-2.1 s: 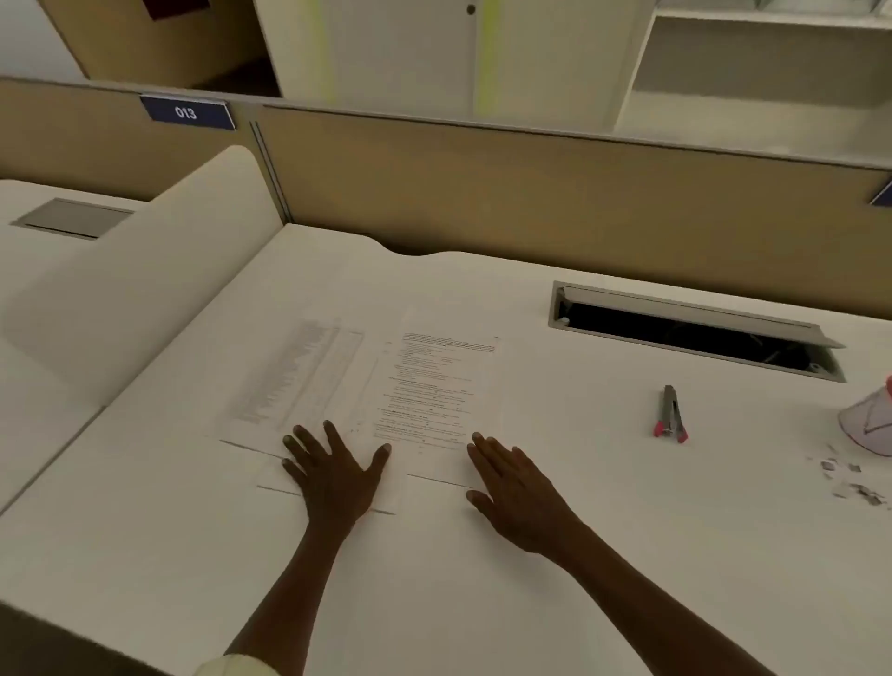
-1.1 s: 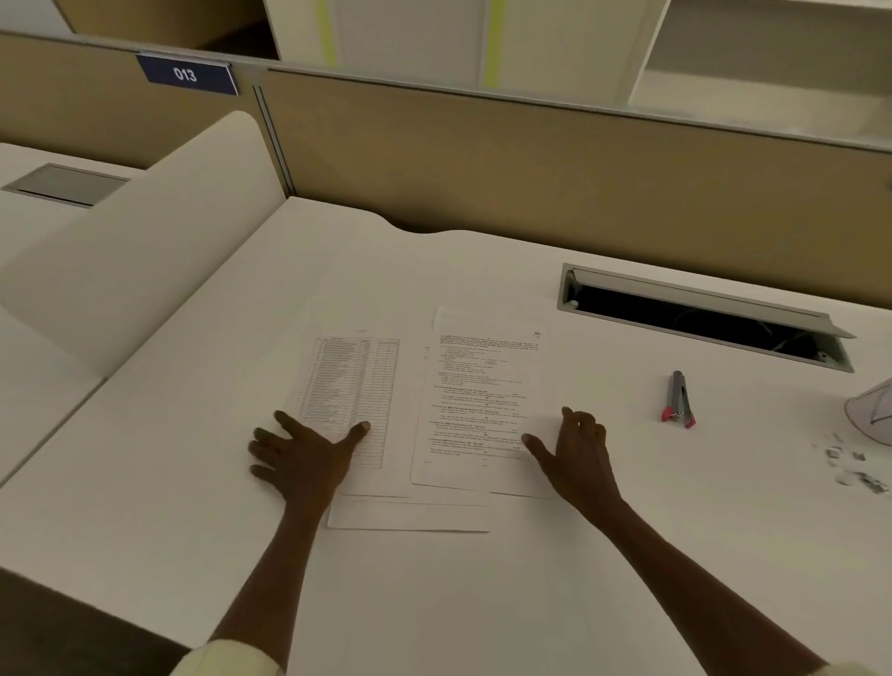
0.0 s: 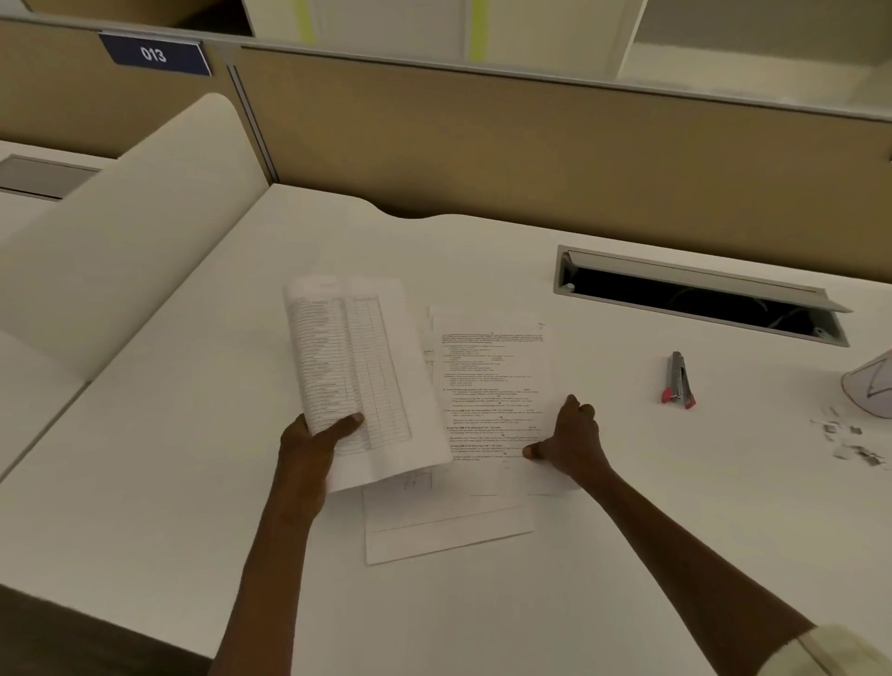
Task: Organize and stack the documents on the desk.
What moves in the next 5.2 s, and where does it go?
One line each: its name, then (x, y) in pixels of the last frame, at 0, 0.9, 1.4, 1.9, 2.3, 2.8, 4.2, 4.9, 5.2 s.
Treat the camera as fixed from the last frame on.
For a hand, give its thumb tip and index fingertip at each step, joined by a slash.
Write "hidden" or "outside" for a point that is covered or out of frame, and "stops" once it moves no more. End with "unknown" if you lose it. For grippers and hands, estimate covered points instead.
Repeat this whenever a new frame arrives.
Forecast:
stack of printed paper sheets: (418, 411) (444, 423) (455, 430) (468, 430) (489, 382) (552, 312) (524, 363) (508, 326) (533, 345)
left hand: (363, 420)/(348, 401) (434, 457)/(360, 432) (440, 479)/(391, 432) (451, 482)/(397, 429) (453, 397)/(425, 377) (479, 349)/(463, 340) (465, 369)/(457, 359) (461, 371)/(463, 358) (465, 365)/(458, 362)
right hand: (520, 456)/(562, 414) (482, 460)/(526, 403) (487, 450)/(520, 421) (498, 441)/(520, 422) (536, 409)/(544, 386) (599, 360)/(613, 336) (568, 389)/(579, 365) (613, 404)/(617, 386) (604, 396)/(619, 369)

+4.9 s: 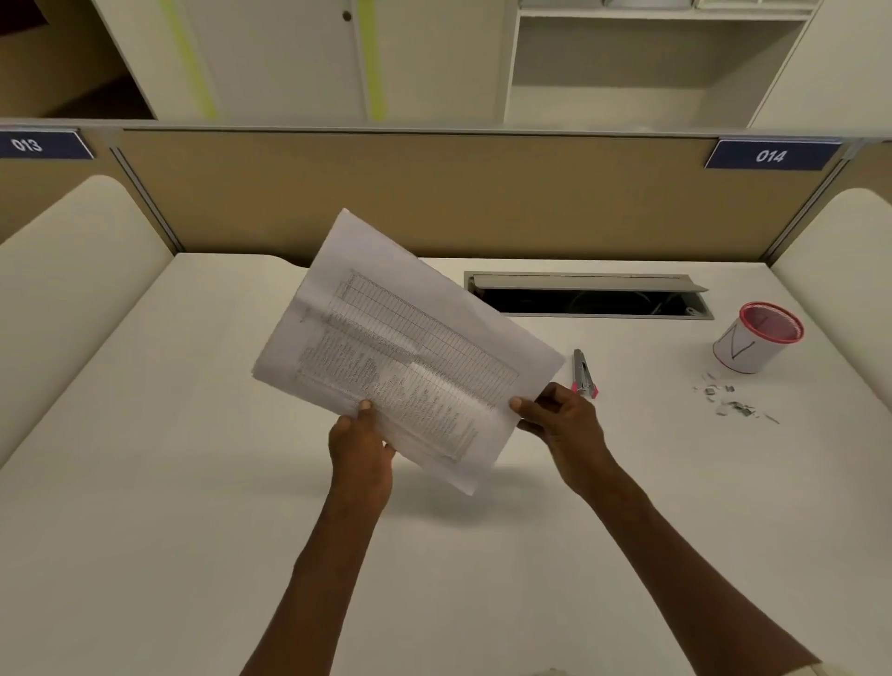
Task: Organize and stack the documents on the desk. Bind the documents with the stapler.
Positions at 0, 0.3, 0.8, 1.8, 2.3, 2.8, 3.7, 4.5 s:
stack of printed paper sheets: (408, 353) (434, 366) (437, 391) (474, 424) (445, 477) (488, 487) (495, 499) (494, 499)
small grey and pink stapler: (583, 375) (583, 375) (583, 375) (583, 375) (583, 375) (583, 375) (577, 366) (494, 359)
left hand: (372, 403)/(373, 390) (375, 396)/(371, 395) (366, 396)/(340, 385) (376, 403)/(376, 410) (395, 384)/(393, 394) (461, 381)/(458, 385) (451, 400)/(448, 399) (452, 400)/(448, 399)
right hand: (513, 406)/(516, 388) (502, 400)/(511, 373) (515, 404)/(521, 378) (503, 485)/(509, 464) (537, 549)/(543, 571) (491, 380)/(493, 361) (567, 377)/(589, 376) (484, 371)/(488, 362)

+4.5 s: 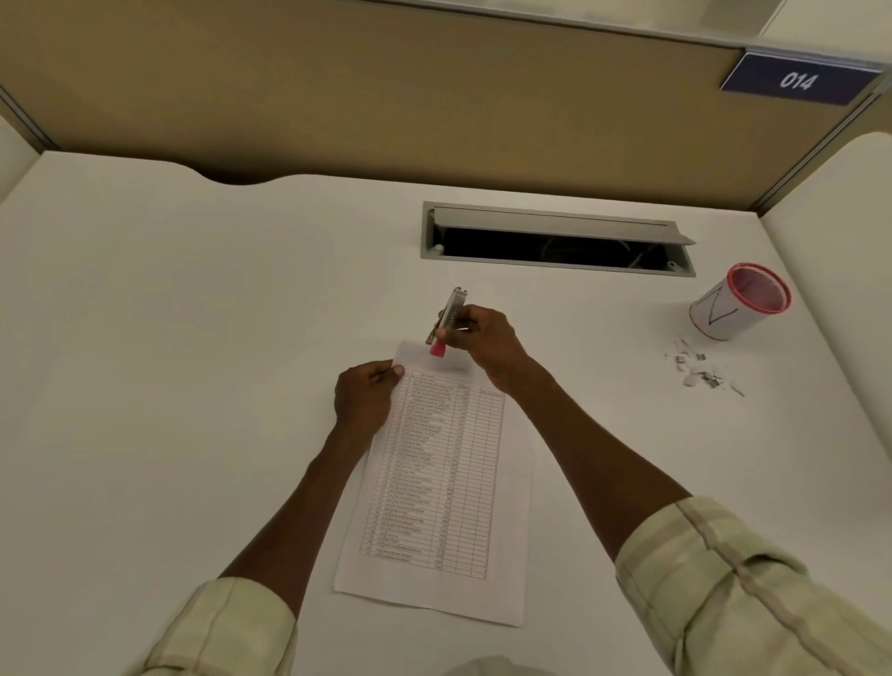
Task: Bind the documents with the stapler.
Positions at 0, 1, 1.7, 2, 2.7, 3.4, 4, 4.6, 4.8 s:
stack of printed paper sheets: (440, 477) (436, 481) (428, 483) (427, 483) (424, 485) (438, 478) (436, 474) (439, 464) (438, 472)
small grey and pink stapler: (449, 321) (423, 337) (423, 338) (422, 337) (421, 338) (491, 315) (532, 333) (540, 345) (540, 345)
left hand: (398, 366)/(395, 363) (400, 367)/(397, 362) (399, 368)/(395, 361) (399, 367)/(395, 361) (399, 370)/(396, 363) (400, 365)/(398, 361) (403, 359)/(404, 363) (384, 355)/(392, 348) (385, 349)/(392, 339)
right hand: (436, 335)/(442, 322) (412, 349)/(419, 338) (411, 351)/(420, 340) (410, 351)/(421, 339) (411, 350)/(420, 339) (480, 323)/(490, 328) (518, 335)/(539, 346) (485, 385)/(489, 375) (487, 385)/(496, 373)

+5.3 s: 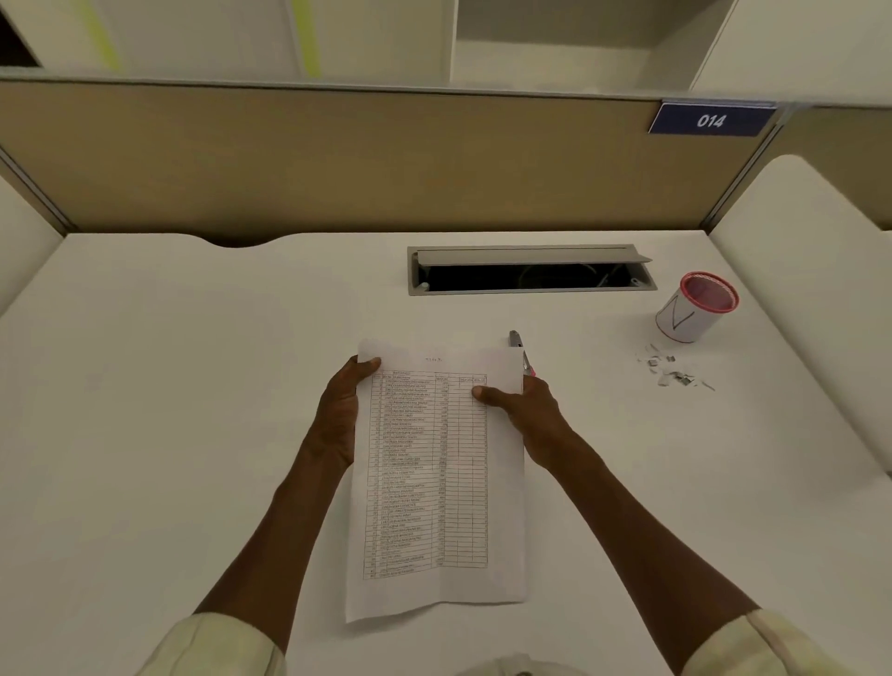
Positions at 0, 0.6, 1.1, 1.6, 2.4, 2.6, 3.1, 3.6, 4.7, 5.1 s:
stack of printed paper sheets: (436, 473) (432, 478) (438, 486) (433, 486) (435, 492) (432, 495) (437, 495) (436, 494) (438, 505) (433, 510)
left hand: (383, 363)/(392, 356) (376, 367)/(386, 364) (376, 373)/(384, 372) (373, 377)/(382, 376) (369, 381)/(379, 381) (369, 381)/(379, 384) (367, 379)/(374, 384) (367, 387)/(364, 389) (370, 394)/(372, 399) (371, 393)/(379, 393)
right hand: (473, 389)/(486, 372) (463, 393)/(475, 374) (459, 385)/(476, 375) (453, 384)/(471, 376) (456, 391)/(471, 382) (451, 397)/(464, 386) (449, 387)/(458, 384) (456, 394)/(462, 382) (453, 401)/(463, 390) (457, 405)/(458, 400)

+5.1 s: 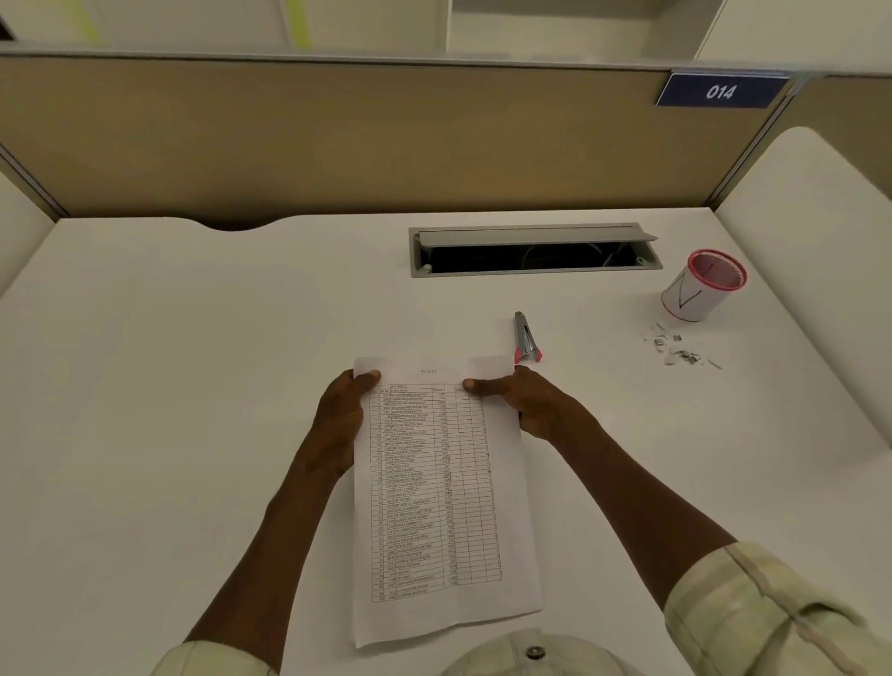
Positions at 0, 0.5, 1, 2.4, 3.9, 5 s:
stack of printed paper sheets: (443, 491) (447, 490) (457, 492) (507, 491) (506, 481) (583, 485)
left hand: (378, 376)/(386, 376) (382, 373)/(386, 377) (382, 380)/(378, 380) (444, 374)/(434, 374) (435, 369)/(436, 364) (575, 381)/(560, 352)
right hand: (464, 387)/(465, 382) (470, 389)/(470, 386) (469, 388)/(473, 381) (524, 390)/(518, 382) (530, 385)/(526, 378) (570, 348)/(558, 361)

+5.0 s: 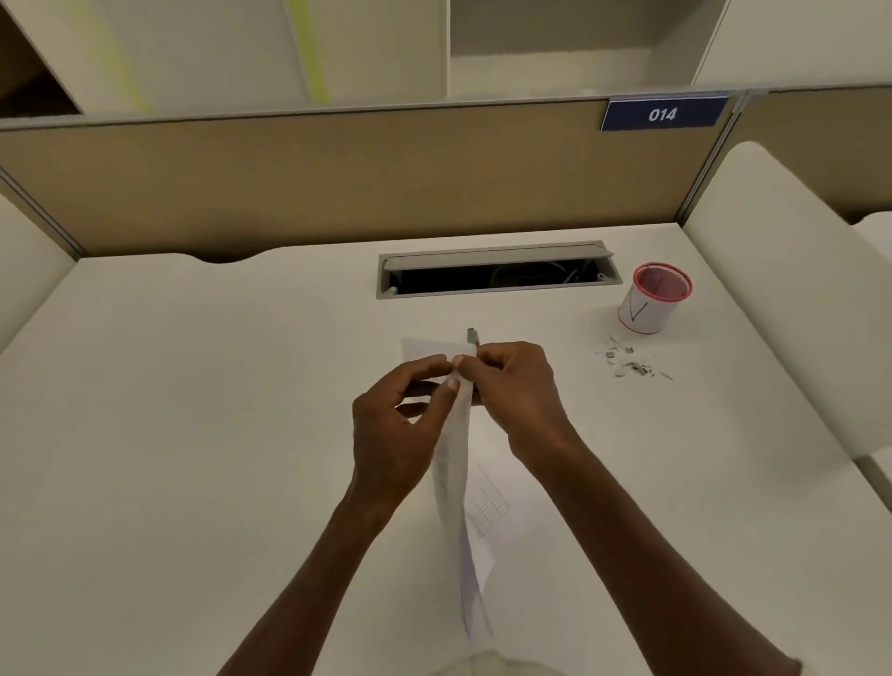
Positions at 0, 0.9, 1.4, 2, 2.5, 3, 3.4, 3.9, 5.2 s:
stack of printed paper sheets: (464, 481) (422, 433) (443, 467) (445, 467) (440, 469) stops
small grey and pink stapler: (472, 339) (472, 339) (472, 339) (471, 346) (414, 371) stops
left hand: (453, 384)/(444, 358) (373, 302)/(369, 306) (403, 380)/(390, 369) (405, 381)/(397, 372) (408, 380)/(394, 365) stops
right hand: (457, 354)/(452, 367) (474, 428)/(464, 411) (489, 442)/(499, 420) (462, 354)/(480, 344) (418, 368)/(418, 365) (416, 366)/(414, 367) (413, 365)/(411, 358) (405, 366)/(405, 360) (406, 368)/(406, 363)

